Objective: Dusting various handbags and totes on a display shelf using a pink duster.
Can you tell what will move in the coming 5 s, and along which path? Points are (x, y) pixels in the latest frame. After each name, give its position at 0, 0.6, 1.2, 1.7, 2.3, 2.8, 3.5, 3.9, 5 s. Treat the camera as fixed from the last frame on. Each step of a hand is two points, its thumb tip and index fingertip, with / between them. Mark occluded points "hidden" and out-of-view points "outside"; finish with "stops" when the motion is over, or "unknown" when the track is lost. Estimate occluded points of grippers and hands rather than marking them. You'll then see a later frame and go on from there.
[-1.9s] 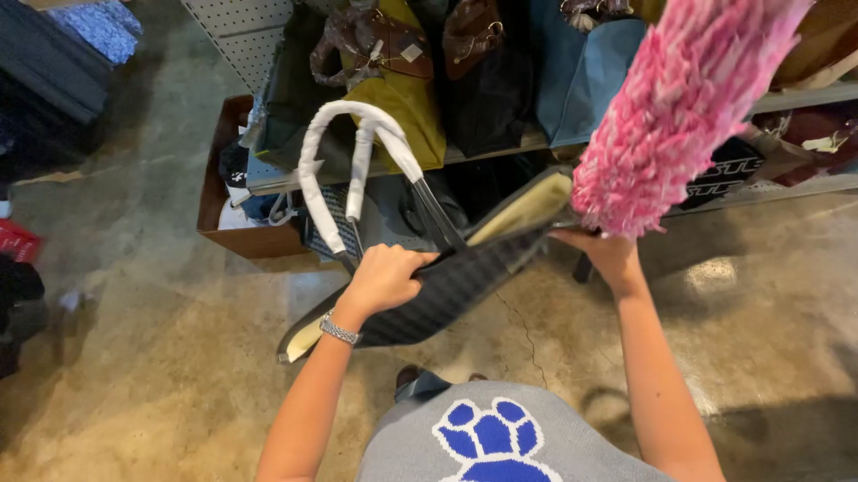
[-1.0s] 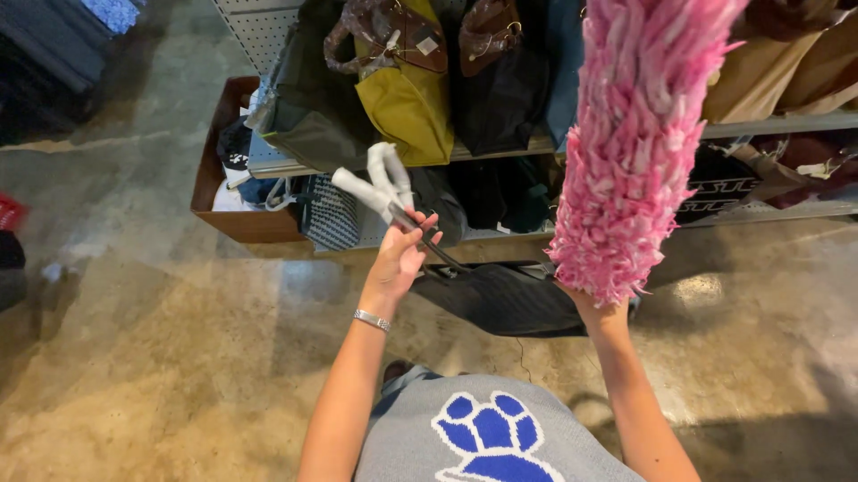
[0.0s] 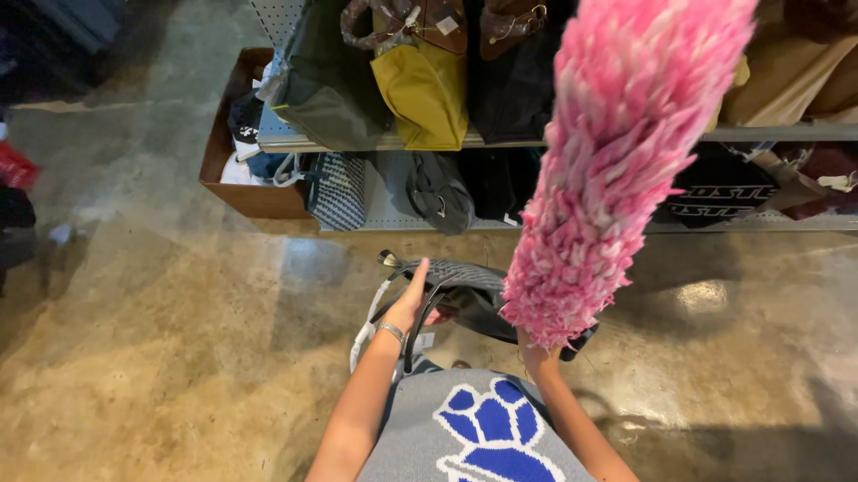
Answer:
pink fluffy duster: (610, 181) (447, 270) (403, 255) (482, 171) (548, 237) (549, 160) (543, 226) (530, 185) (544, 258)
dark monogram tote with white-wrapped handles: (476, 297) (430, 336) (446, 221) (432, 294) (451, 243) (453, 272) (452, 289) (449, 266) (453, 226)
left hand: (426, 262)/(442, 296) (428, 258)/(431, 240) (397, 227)/(406, 214) (412, 234)/(422, 216) (403, 237)/(413, 224) (414, 281)/(425, 274) (420, 304)/(433, 297) (422, 249)/(432, 242) (408, 204)/(420, 195)
right hand: (517, 317)/(530, 302) (491, 394)/(513, 351) (489, 342)/(487, 333) (530, 280)/(526, 268) (548, 305)/(550, 306) (559, 282)/(555, 281) (534, 300)/(530, 317) (514, 293)/(516, 277) (540, 346)/(538, 342)

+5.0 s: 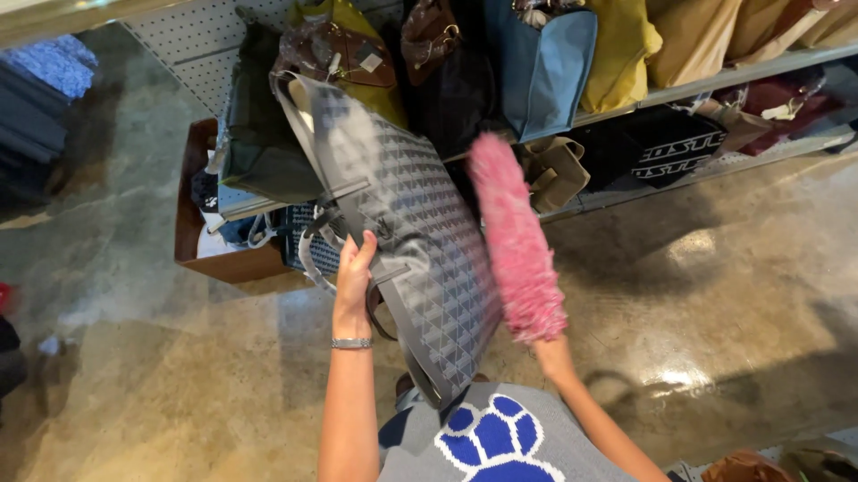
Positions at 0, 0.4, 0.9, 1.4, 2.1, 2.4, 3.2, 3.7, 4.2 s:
pink fluffy duster: (519, 248) (449, 291) (468, 284) (496, 252) (513, 279) (502, 317) (543, 203) (400, 211) (492, 274)
dark monogram tote with white-wrapped handles: (416, 241) (409, 194) (359, 171) (397, 232) (406, 251) (411, 259) (395, 249) (403, 326) (397, 299)
left hand: (367, 231)/(378, 219) (363, 231)/(365, 213) (344, 210)/(359, 199) (353, 218)/(366, 202) (358, 238)/(371, 229) (378, 243)/(391, 237) (356, 247)/(367, 241) (367, 254)/(375, 245) (351, 281)/(360, 273)
right hand: (536, 333)/(534, 329) (534, 376)/(531, 362) (551, 391)/(545, 365) (523, 323)/(527, 335) (536, 326)/(542, 337) (531, 321)/(532, 320) (547, 281)/(549, 295) (449, 310)/(443, 294) (503, 329)/(507, 334)

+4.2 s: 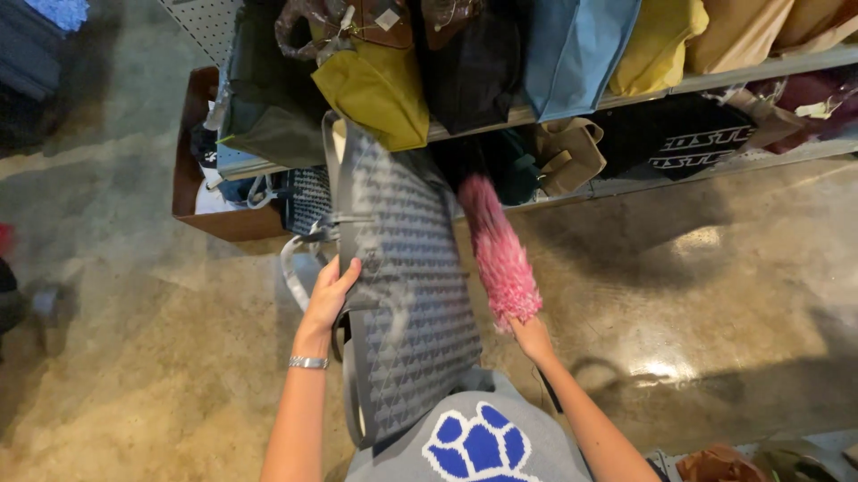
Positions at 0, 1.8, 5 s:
pink fluffy duster: (501, 257) (405, 172) (497, 284)
dark monogram tote with white-wrapped handles: (405, 281) (368, 293) (358, 183)
gray canvas tote bag: hidden (460, 160) (384, 278)
left hand: (359, 260)/(368, 251) (374, 371)/(364, 364) (368, 276)/(365, 279)
right hand: (508, 315)/(511, 319) (421, 238)/(426, 235) (448, 338)/(454, 325)

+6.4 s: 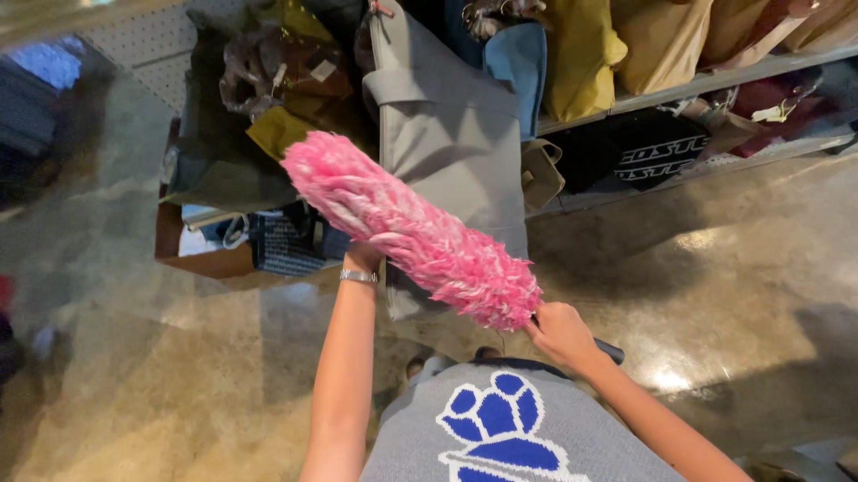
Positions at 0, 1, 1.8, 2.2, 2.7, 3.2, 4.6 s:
pink fluffy duster: (416, 238) (541, 131) (603, 124) (638, 186) (532, 167) (435, 181) (546, 108)
gray canvas tote bag: (449, 174) (462, 238) (501, 228) (526, 203) (501, 256) (468, 133) (421, 214)
left hand: (390, 204)/(396, 187) (433, 231)/(437, 241) (470, 206)/(474, 220) (490, 198)/(491, 213) (483, 203)/(483, 215) (418, 162)/(427, 173) (358, 197)/(373, 202)
right hand: (525, 310)/(537, 310) (574, 217)/(583, 219) (599, 261)/(601, 263) (626, 271)/(629, 275) (610, 270)/(607, 256) (558, 295)/(559, 290) (558, 229)/(548, 231)

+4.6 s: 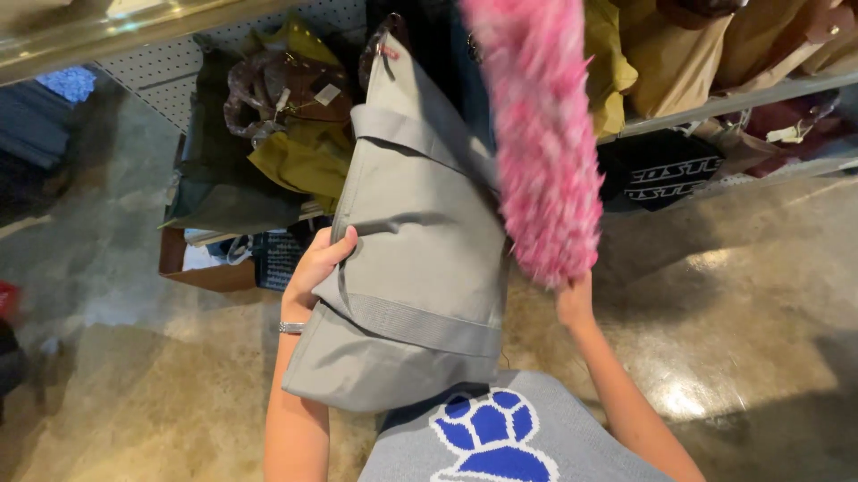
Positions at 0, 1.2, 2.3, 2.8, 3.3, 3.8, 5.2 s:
pink fluffy duster: (543, 141) (513, 148) (393, 298) (394, 244) (488, 182) (401, 358) (415, 214)
gray canvas tote bag: (416, 248) (414, 267) (423, 201) (423, 197) (413, 236) (418, 192) (416, 307)
left hand: (352, 231)/(367, 236) (382, 260)/(393, 267) (348, 227)/(364, 218) (353, 204)/(367, 197) (370, 189)/(379, 205) (354, 186)/(373, 186) (388, 272)/(391, 267)
right hand: (556, 263)/(546, 264) (546, 255)/(554, 262) (509, 377)/(522, 378) (508, 345)/(512, 344) (536, 316)/(530, 308) (525, 386)/(528, 378) (524, 292)/(536, 297)

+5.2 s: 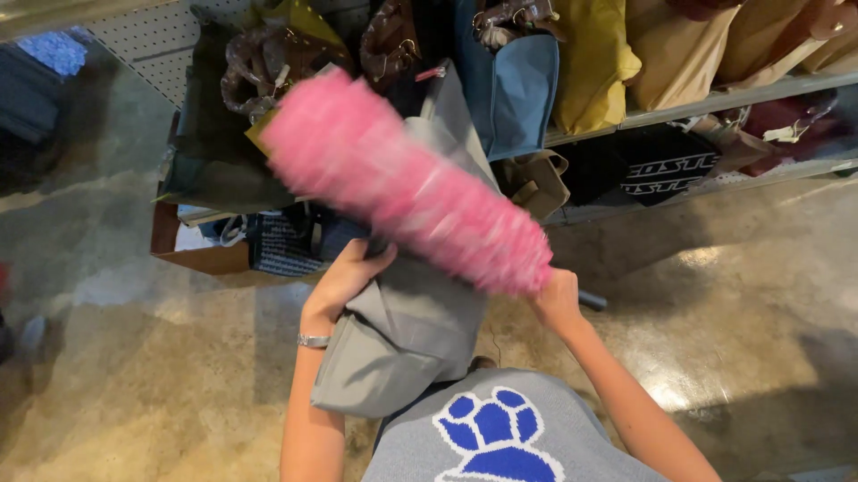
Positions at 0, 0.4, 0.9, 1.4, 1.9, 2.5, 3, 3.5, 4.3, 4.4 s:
pink fluffy duster: (416, 194) (525, 140) (517, 238) (482, 303) (558, 198) (512, 161) (514, 138) (680, 99) (687, 110) (680, 123)
gray canvas tote bag: (416, 288) (415, 268) (373, 245) (383, 204) (419, 218) (430, 224) (461, 248) (552, 288) (506, 298) (511, 306)
left hand: (388, 251)/(390, 247) (380, 254)/(393, 261) (308, 244)/(327, 245) (342, 161)/(355, 172) (359, 216)/(368, 227) (417, 197)/(426, 204) (422, 202)/(428, 213) (523, 306)/(459, 225) (338, 178)/(348, 164) (360, 145)/(368, 132)
right hand: (524, 277)/(536, 283) (540, 260)/(541, 263) (542, 310)/(546, 313) (515, 326)/(537, 328) (587, 249)/(592, 255) (471, 346)/(487, 283) (516, 257)/(527, 230) (590, 212)/(610, 167) (602, 217)/(595, 185) (581, 232)/(579, 183)

